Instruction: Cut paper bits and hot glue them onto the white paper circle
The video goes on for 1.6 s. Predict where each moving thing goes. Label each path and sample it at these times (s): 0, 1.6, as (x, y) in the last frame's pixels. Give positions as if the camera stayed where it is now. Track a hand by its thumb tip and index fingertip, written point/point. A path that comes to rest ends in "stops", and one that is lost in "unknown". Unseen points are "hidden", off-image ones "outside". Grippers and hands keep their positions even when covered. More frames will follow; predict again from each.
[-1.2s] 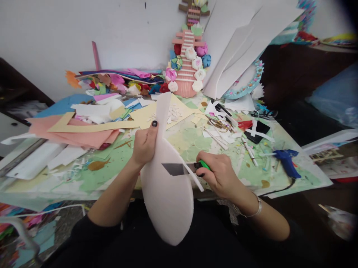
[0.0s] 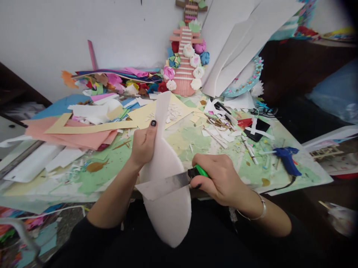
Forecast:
green utility knife: (189, 174) (194, 163)
right hand: (191, 183)/(200, 178) (192, 164)/(200, 168)

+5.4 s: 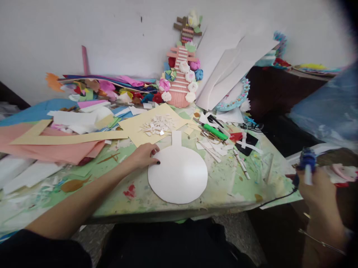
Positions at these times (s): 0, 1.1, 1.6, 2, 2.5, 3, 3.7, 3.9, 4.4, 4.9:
white circle cutout with tab: (177, 173) (174, 166) stops
blue hot glue gun: (307, 161) (191, 141) (188, 145) (177, 143) (179, 133) (206, 151) (180, 155) (173, 148) (174, 142) (182, 156)
left hand: (158, 162)/(157, 153) (196, 118)/(195, 109) (210, 121)/(205, 117) (151, 126)/(157, 126) (157, 196)/(165, 187) (166, 206)/(169, 189) (165, 207)/(167, 192) (165, 207)/(165, 192) stops
right hand: (290, 168)/(292, 169) (191, 148)/(204, 152) (187, 153)/(202, 155) (176, 151)/(192, 153) (179, 139)/(189, 141) (205, 161)/(204, 158) (177, 167)/(182, 163) (170, 157)/(178, 155) (171, 149)/(176, 150) (179, 165)/(186, 166)

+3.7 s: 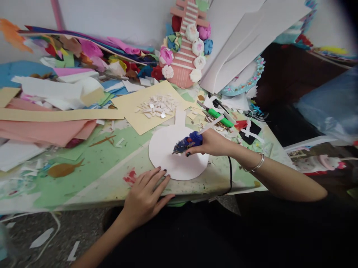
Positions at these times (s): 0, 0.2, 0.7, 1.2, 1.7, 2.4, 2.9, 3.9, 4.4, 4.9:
blue hot glue gun: (189, 141) (181, 133) (182, 126) (190, 142) (204, 135) (188, 130) (204, 131) (189, 136) (192, 136) (194, 136)
right hand: (184, 154)/(188, 150) (176, 142)/(183, 141) (177, 134)/(181, 135) (186, 152)/(192, 152) (198, 143)/(200, 142) (183, 140)/(187, 140) (199, 139)/(201, 138) (185, 143)/(189, 145) unknown

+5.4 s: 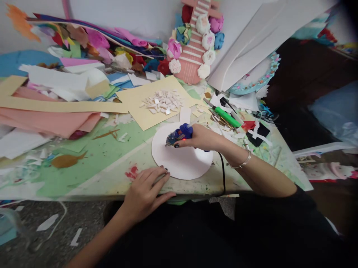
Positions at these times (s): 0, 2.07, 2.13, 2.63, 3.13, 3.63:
blue hot glue gun: (181, 134) (196, 124) (195, 122) (222, 136) (183, 143) (204, 118)
right hand: (175, 146)/(181, 144) (191, 133)/(195, 132) (190, 133)/(195, 132) (217, 146)/(215, 143) (178, 154)/(180, 148) (198, 127)/(202, 130)

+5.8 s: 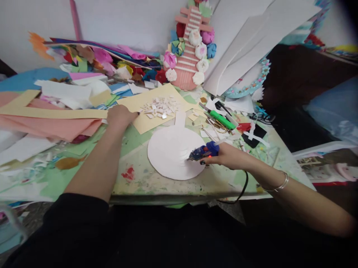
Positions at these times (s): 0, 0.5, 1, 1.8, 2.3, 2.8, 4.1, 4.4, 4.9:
blue hot glue gun: (206, 152) (196, 128) (208, 133) (209, 130) (206, 134) (202, 133) (214, 134) (215, 140) (220, 165)
yellow paper sheet: (155, 108) (154, 106) (152, 104) (149, 100) (142, 98) (144, 97) (148, 103) (148, 103) (152, 108)
pile of white paper bits: (160, 108) (159, 106) (158, 105) (156, 103) (153, 99) (156, 97) (162, 106) (162, 105) (167, 110)
right hand: (201, 161)/(197, 158) (191, 135)/(193, 137) (203, 141)/(204, 142) (201, 137)/(206, 141) (201, 139)/(207, 144) (196, 136)/(201, 142) (206, 141)/(208, 141) (208, 149)/(206, 146) (212, 172)/(209, 166)

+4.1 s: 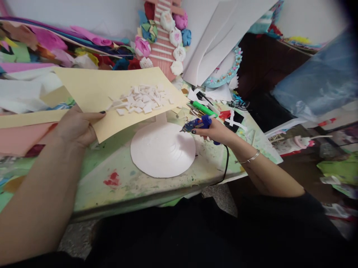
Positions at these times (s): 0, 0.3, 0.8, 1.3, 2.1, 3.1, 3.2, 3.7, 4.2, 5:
blue hot glue gun: (199, 124) (201, 131) (208, 153) (204, 148) (205, 148) (186, 144) (190, 136) (194, 158) (193, 139) (205, 135)
yellow paper sheet: (123, 98) (123, 98) (128, 103) (130, 104) (128, 102) (126, 99) (125, 98) (125, 98) (121, 95) (124, 100)
pile of white paper bits: (140, 100) (140, 99) (145, 104) (146, 106) (147, 105) (144, 103) (144, 102) (145, 102) (141, 100) (143, 103)
left hand: (109, 117)/(104, 98) (108, 117)/(100, 94) (114, 119)/(111, 102) (115, 120)/(114, 105) (113, 119)/(112, 101) (111, 117)/(107, 100) (111, 117)/(107, 101) (110, 118)/(108, 101) (108, 117)/(101, 100) (109, 117)/(104, 99)
right hand: (192, 132)/(194, 132) (195, 140)/(192, 137) (201, 161)/(197, 156) (197, 162)/(192, 150) (226, 141)/(205, 159) (196, 124)/(189, 147) (198, 118)/(191, 139) (201, 143)/(200, 171) (199, 124)/(194, 144) (215, 122)/(206, 141)

